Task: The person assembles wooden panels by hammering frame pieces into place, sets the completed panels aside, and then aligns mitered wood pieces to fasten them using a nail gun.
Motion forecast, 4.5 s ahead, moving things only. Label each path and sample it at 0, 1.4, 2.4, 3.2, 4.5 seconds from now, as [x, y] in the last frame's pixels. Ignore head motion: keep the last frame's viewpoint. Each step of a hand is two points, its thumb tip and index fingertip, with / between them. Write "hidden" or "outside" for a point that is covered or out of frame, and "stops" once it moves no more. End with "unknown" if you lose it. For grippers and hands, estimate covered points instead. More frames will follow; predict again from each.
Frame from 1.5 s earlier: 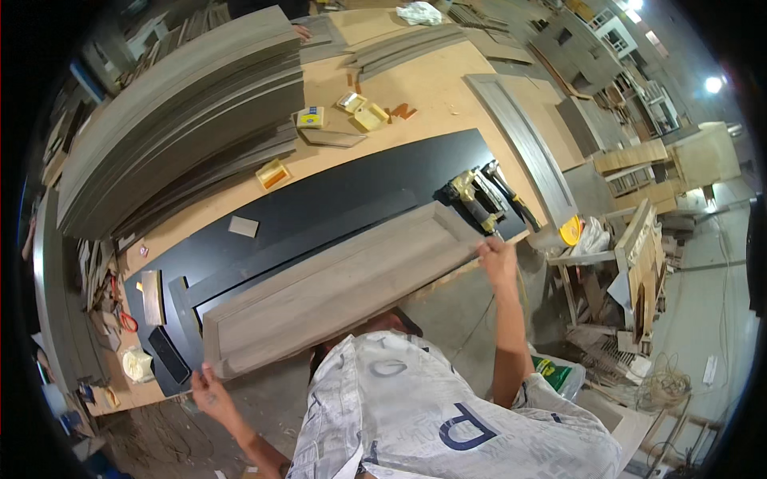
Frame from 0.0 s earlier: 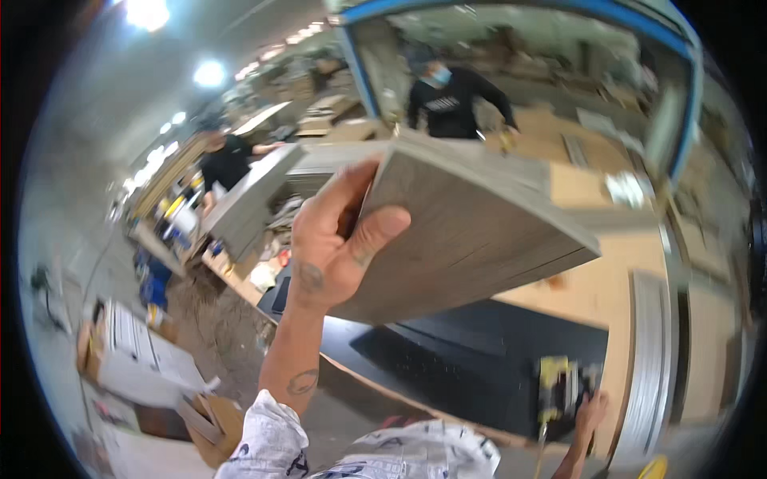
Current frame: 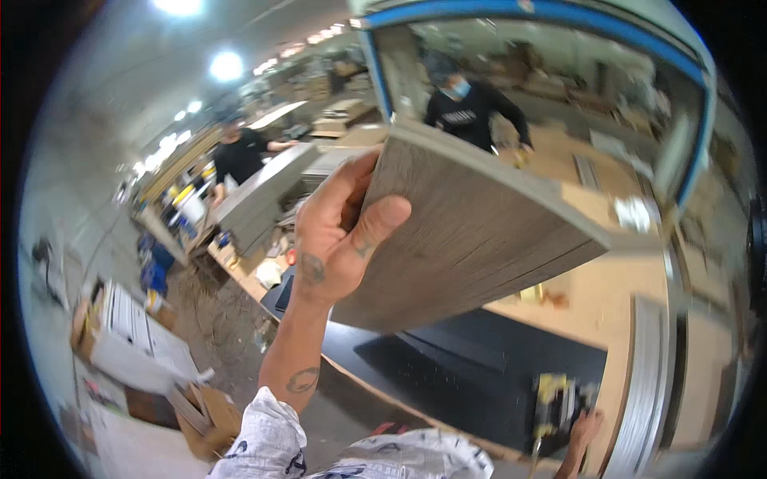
grey-brown framed wooden door panel: [455, 239] [218, 227] [203, 220] [217, 224] [228, 222]
steel hammer with black and yellow handle: [587, 407] [187, 94] [164, 100] [178, 119] [196, 130]
left hand: [406, 208]/[387, 147] [227, 199]/[214, 153] [217, 203]/[202, 164] [225, 199]/[219, 170] [218, 181]/[207, 141]
right hand: [584, 413]/[594, 407] [165, 116]/[189, 125] [140, 130]/[169, 115] [163, 140]/[186, 130] [187, 144]/[205, 145]

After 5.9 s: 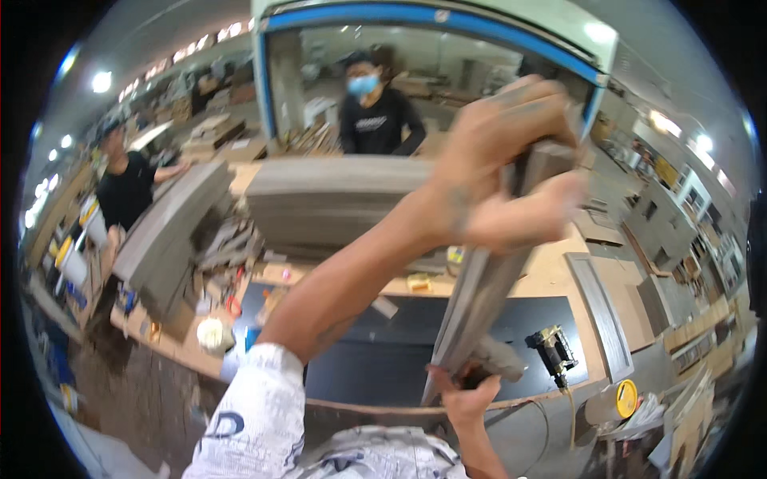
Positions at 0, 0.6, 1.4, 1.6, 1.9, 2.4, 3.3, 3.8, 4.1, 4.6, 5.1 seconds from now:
grey-brown framed wooden door panel: [482, 287] [442, 264] [400, 359] [393, 359] [382, 356] [391, 359] [378, 354] [394, 359] [404, 357] [427, 363] [431, 358]
steel hammer with black and yellow handle: [482, 369] [540, 339] [453, 341] [415, 326] [345, 315] [334, 323] [377, 330] [410, 337] [430, 339] [349, 336] [350, 334]
left hand: [565, 198]/[560, 161] [403, 102]/[395, 126] [340, 338]/[315, 330] [346, 337]/[318, 329] [351, 340]/[316, 334] [354, 339]/[318, 334] [326, 334]/[315, 334] [327, 336]/[314, 332] [324, 336]/[317, 328] [315, 330]/[320, 328] [319, 329]/[323, 327]
right hand: [431, 369]/[470, 349] [508, 329]/[521, 318] [454, 347]/[459, 340] [417, 333]/[421, 331] [347, 321]/[342, 314] [337, 324]/[336, 318] [378, 339]/[382, 332] [407, 344]/[415, 343] [428, 343]/[434, 341] [354, 344]/[359, 341] [355, 343]/[362, 341]

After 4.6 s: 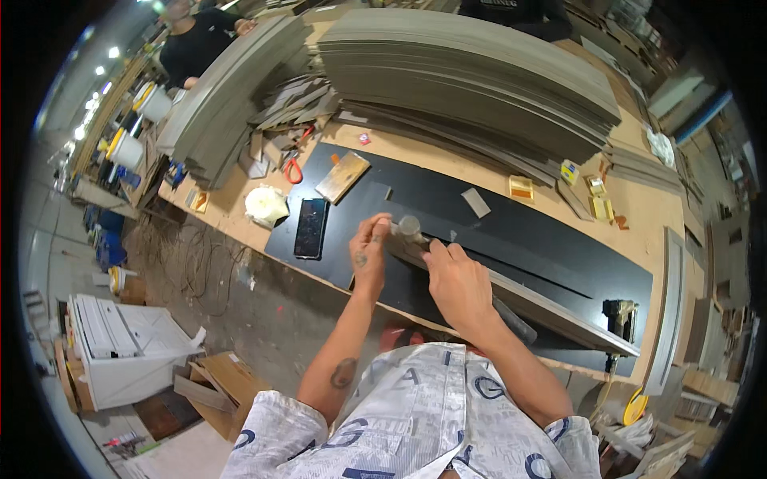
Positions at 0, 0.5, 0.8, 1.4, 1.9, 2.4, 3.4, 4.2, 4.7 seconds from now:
grey-brown framed wooden door panel: [503, 297] [511, 294] [519, 300] [545, 313] [518, 299] [507, 291] [453, 307] [448, 318] [450, 305]
steel hammer with black and yellow handle: [423, 244] [425, 240] [425, 256] [636, 360] [625, 357] [635, 356] [401, 258] [395, 276] [453, 289]
left hand: [381, 221]/[388, 218] [386, 222]/[392, 218] [367, 219]/[370, 211] [354, 217]/[353, 211] [347, 207]/[348, 205] [337, 193]/[327, 188] [412, 272]/[372, 257] [412, 276]/[374, 257] [393, 273]/[383, 250]
right hand: [427, 257]/[435, 253] [429, 254]/[438, 252] [431, 271]/[438, 270] [630, 355]/[628, 364] [628, 348]/[616, 355] [640, 342]/[624, 349] [401, 271]/[403, 261] [403, 282]/[409, 274] [450, 298]/[454, 281]

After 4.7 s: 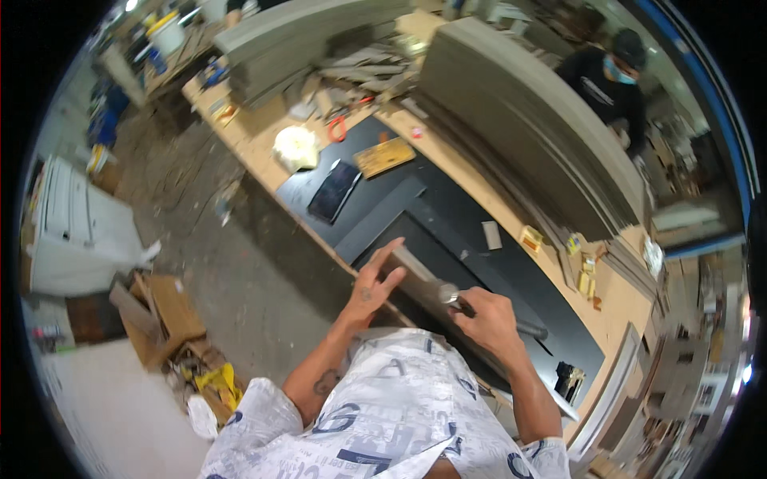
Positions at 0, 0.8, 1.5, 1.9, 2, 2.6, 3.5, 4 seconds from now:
grey-brown framed wooden door panel: [446, 317] [702, 291] [711, 259] [714, 246] [713, 241] [704, 217] [596, 195] [701, 355]
steel hammer with black and yellow handle: [459, 304] hidden hidden hidden hidden hidden [553, 383] [587, 410]
right hand: [454, 311]/[462, 297] [716, 363]/[715, 360] unknown

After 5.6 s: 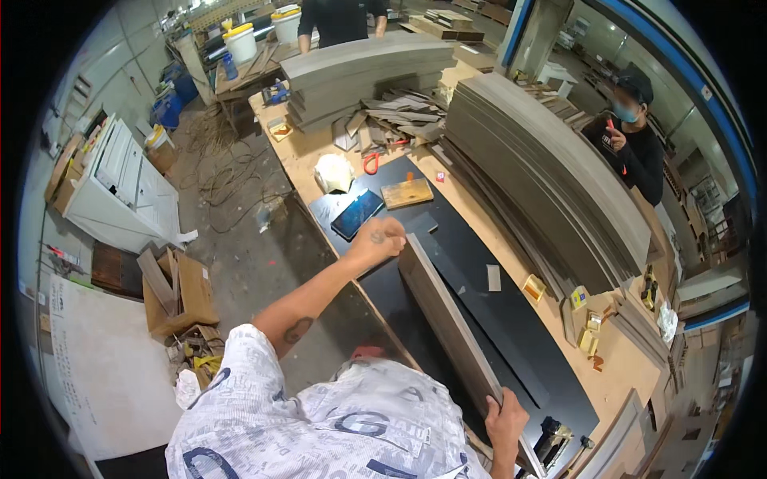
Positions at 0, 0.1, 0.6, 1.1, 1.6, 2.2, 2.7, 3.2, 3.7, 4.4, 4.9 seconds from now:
grey-brown framed wooden door panel: [453, 335] [451, 332] [453, 327] [449, 320] [427, 264] [442, 303] [441, 302] [449, 316] [486, 387] [481, 377] [465, 341]
left hand: [404, 240]/[402, 241] [406, 236]/[403, 237] [409, 234]/[400, 240] [402, 234]/[399, 243] [390, 222]/[390, 236] [409, 247]/[409, 236] [412, 245]/[411, 236] [425, 248]/[421, 232] [401, 223]/[399, 211] [407, 275]/[390, 255] [386, 301]/[380, 299]
right hand: [490, 399]/[502, 390] [491, 399]/[503, 390] [490, 401]/[502, 392] [490, 401]/[501, 393] [493, 401]/[504, 392] [494, 404]/[505, 393] [496, 402]/[506, 392] [493, 407]/[505, 399] outside/[532, 474] [514, 445]/[527, 449] [514, 432]/[522, 437]

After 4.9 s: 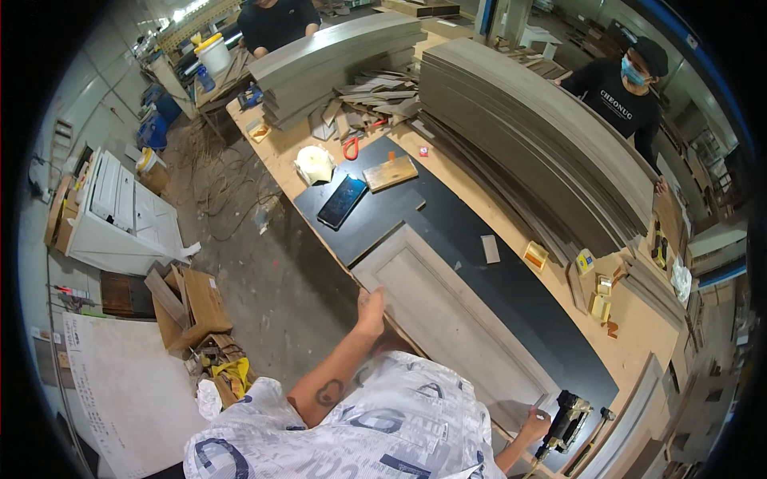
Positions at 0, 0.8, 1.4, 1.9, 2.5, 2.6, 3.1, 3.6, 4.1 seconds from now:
grey-brown framed wooden door panel: [455, 323] [396, 270] [416, 285] [421, 288] [421, 288] [421, 288] [421, 288] [421, 288] [474, 323]
left hand: [383, 287]/[378, 285] [378, 292]/[375, 299] [366, 262]/[353, 249] [409, 253]/[383, 219] [415, 244]/[383, 221] [412, 242]/[381, 217] [410, 240]/[380, 216] [407, 247]/[398, 223] [391, 249]/[386, 225]
right hand: [531, 410]/[540, 415] [539, 413]/[543, 420] [533, 412]/[536, 419] [515, 404]/[521, 408] [528, 406]/[534, 406] [530, 403]/[537, 405] [548, 404]/[560, 407] [530, 398]/[545, 404] [530, 394]/[539, 404]

